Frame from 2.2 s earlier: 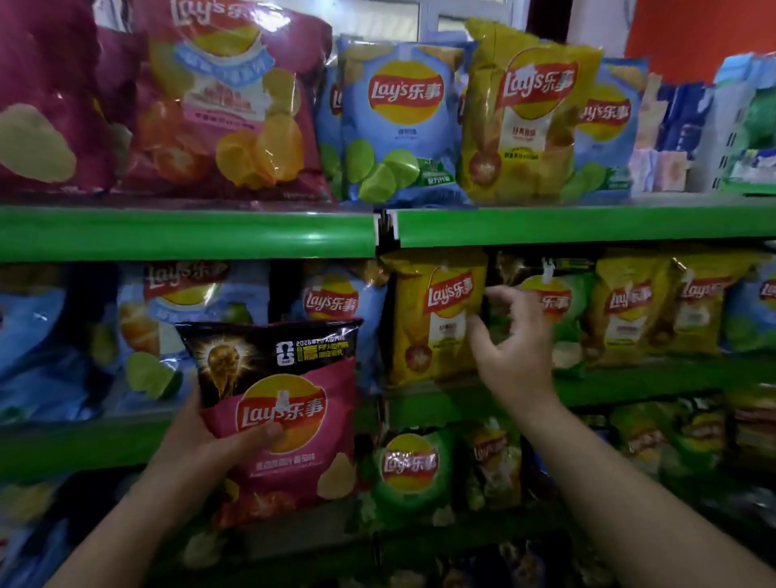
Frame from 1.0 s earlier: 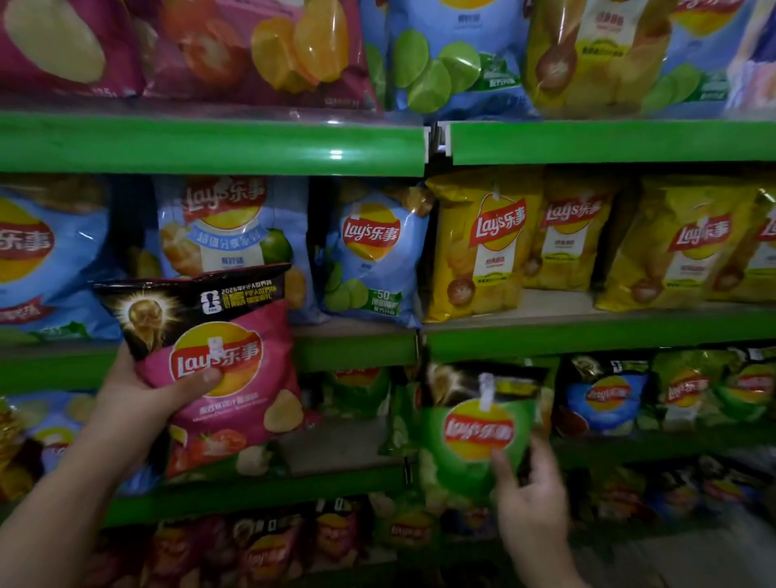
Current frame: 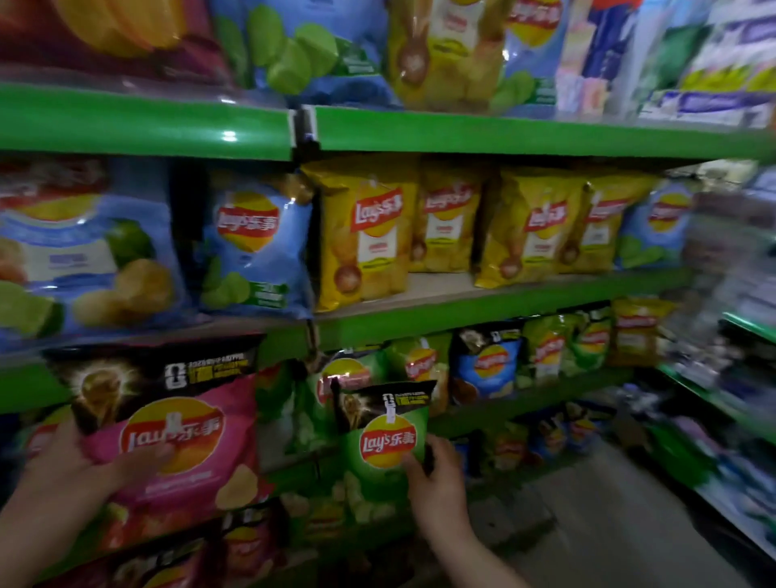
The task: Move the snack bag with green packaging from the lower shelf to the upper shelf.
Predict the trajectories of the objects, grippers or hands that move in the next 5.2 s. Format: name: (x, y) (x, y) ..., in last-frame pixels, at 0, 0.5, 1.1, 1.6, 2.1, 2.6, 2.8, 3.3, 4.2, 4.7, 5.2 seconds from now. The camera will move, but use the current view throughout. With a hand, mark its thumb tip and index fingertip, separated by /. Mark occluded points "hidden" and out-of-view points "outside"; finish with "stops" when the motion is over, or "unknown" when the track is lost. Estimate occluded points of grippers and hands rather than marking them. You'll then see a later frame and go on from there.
pink Lay's bag with black top: (170, 443) (362, 424) (336, 409) (74, 502) outside outside outside outside (250, 577) (240, 559) (238, 558)
green Lay's bag with black top: (386, 446) (498, 441) (462, 449) (307, 456) (231, 419) (225, 414) (223, 417) stops
pink Lay's bag with black top: (162, 584) (162, 584) (162, 584) (162, 584) (162, 584) (162, 584) (162, 584) (161, 580) (160, 574) (144, 581) outside
left hand: (160, 453)/(142, 419) (359, 441)/(330, 378) (337, 420)/(303, 371) (78, 511)/(27, 467) outside outside outside outside (176, 583)/(118, 562) (137, 586)/(80, 566) outside/(62, 581)
right hand: (402, 450)/(408, 437) (511, 448)/(521, 437) (478, 450)/(483, 442) (324, 454)/(326, 446) (245, 415)/(250, 410) (238, 411)/(244, 403) (229, 425)/(243, 414) outside (249, 586)/(266, 551) (238, 558)/(253, 536) (237, 566)/(251, 544)

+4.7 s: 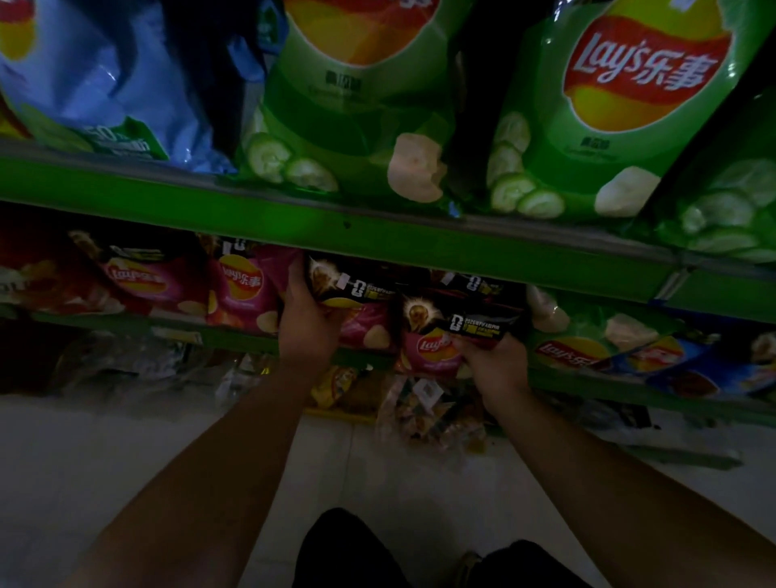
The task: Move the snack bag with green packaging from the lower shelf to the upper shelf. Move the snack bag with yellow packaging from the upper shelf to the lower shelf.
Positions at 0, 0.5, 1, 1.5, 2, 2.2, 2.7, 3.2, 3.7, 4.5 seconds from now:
pink Lay's bag with black top: (453, 337) (453, 336) (399, 320) stops
pink Lay's bag with black top: (352, 306) (332, 316) (297, 304) stops
left hand: (345, 306)/(295, 257) (324, 322)/(279, 263) (293, 311)/(235, 256) (303, 315)/(240, 247) (319, 322)/(276, 269) (391, 333)/(381, 312) (651, 365)/(634, 335) (658, 390)/(632, 361) (694, 415)/(666, 400) outside/(756, 334)
right hand: (452, 335)/(468, 320) (450, 343)/(467, 328) (397, 318)/(422, 310) (393, 312)/(412, 307) (464, 346)/(468, 341) (570, 374)/(560, 360) outside outside outside outside

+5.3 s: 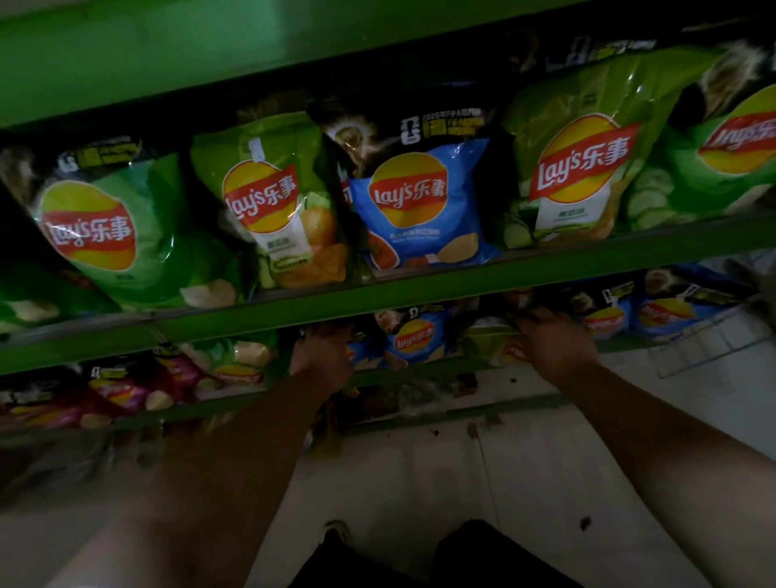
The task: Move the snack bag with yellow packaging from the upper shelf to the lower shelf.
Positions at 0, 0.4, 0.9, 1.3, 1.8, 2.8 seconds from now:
olive-green cucumber Lay's bag: (503, 339) (492, 358) (390, 410) (333, 406) (267, 308) (417, 187)
blue Lay's bag with black top: (412, 192) (412, 192) (412, 192) (412, 192) (408, 202) (557, 383)
left hand: (349, 358)/(349, 315) (346, 367)/(346, 316) (378, 422)/(364, 355) (312, 406)/(312, 351) (219, 317)/(232, 254) (405, 189)/(366, 180)
right hand: (521, 339)/(508, 308) (511, 364)/(503, 336) (394, 379)/(399, 379) (376, 314)/(393, 323) (423, 186)/(455, 157) (585, 372)/(594, 336)

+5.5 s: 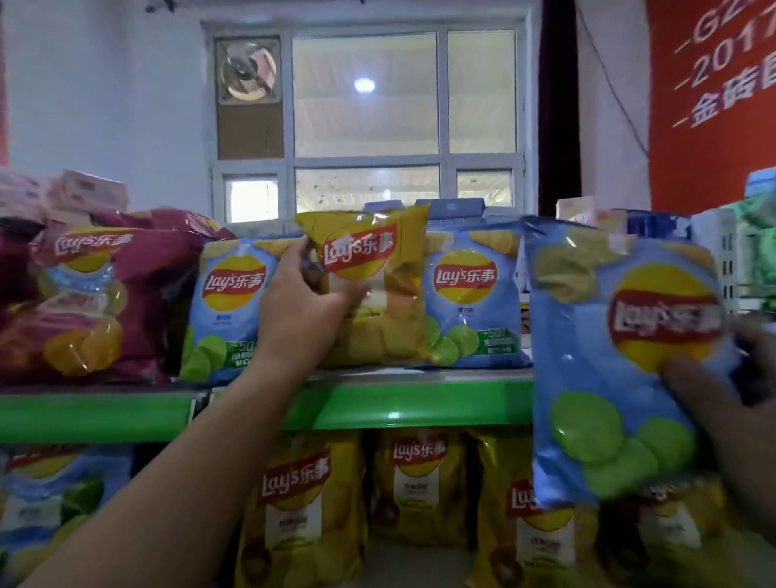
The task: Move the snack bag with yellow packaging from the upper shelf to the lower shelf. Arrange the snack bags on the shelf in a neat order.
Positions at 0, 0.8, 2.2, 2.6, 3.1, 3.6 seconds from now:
yellow Lay's bag: hidden (193, 345) (412, 499) stops

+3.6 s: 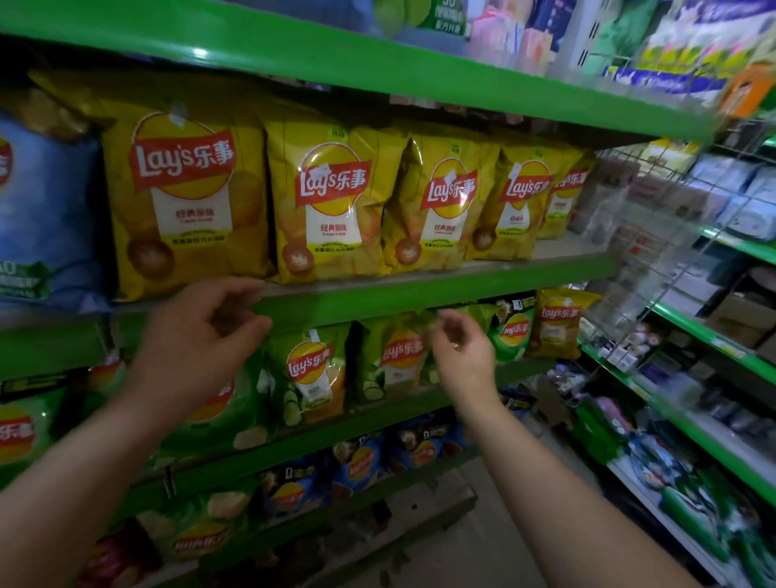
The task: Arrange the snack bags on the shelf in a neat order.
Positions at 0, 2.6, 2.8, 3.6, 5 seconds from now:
yellow Lay's bag: (560, 323) hidden (549, 325) (543, 382) hidden
left hand: (267, 321)/(267, 287) (373, 361)/(373, 350) (350, 375)/(357, 368) (249, 401)/(252, 395) unknown

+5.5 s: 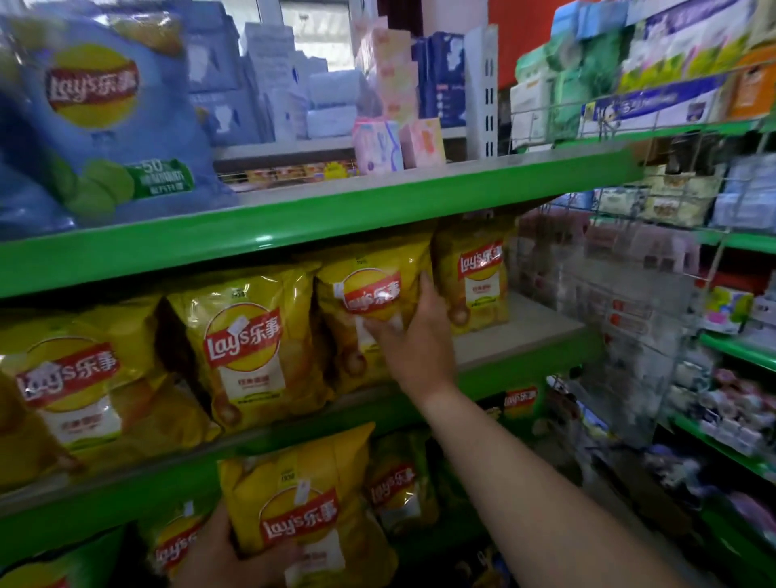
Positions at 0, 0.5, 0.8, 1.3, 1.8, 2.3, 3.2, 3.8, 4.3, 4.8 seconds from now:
yellow Lay's bag: (91, 388) (91, 388) (91, 388) (91, 388) (96, 380) (257, 339) (268, 340) (250, 344) hidden hidden
yellow Lay's bag: (306, 519) (243, 518) (185, 533) (33, 567) outside outside (110, 378) stops
yellow Lay's bag: (373, 309) (473, 291) (378, 321) (378, 321) (378, 321) (378, 321) (378, 321) (378, 321) hidden hidden
yellow Lay's bag: (252, 349) (252, 349) (252, 349) (353, 320) (375, 316) (375, 316) (375, 316) (375, 316) hidden hidden
left hand: (302, 549)/(259, 478) (232, 555)/(201, 476) (167, 568)/(132, 492) outside outside outside (112, 403)/(3, 356) (137, 414)/(47, 362) unknown
right hand: (361, 316)/(415, 266) (473, 290)/(511, 258) (278, 361)/(323, 309) (341, 336)/(372, 288) (19, 460)/(132, 336) (265, 360)/(294, 305) (280, 360)/(316, 314) (302, 409)/(299, 365) unknown

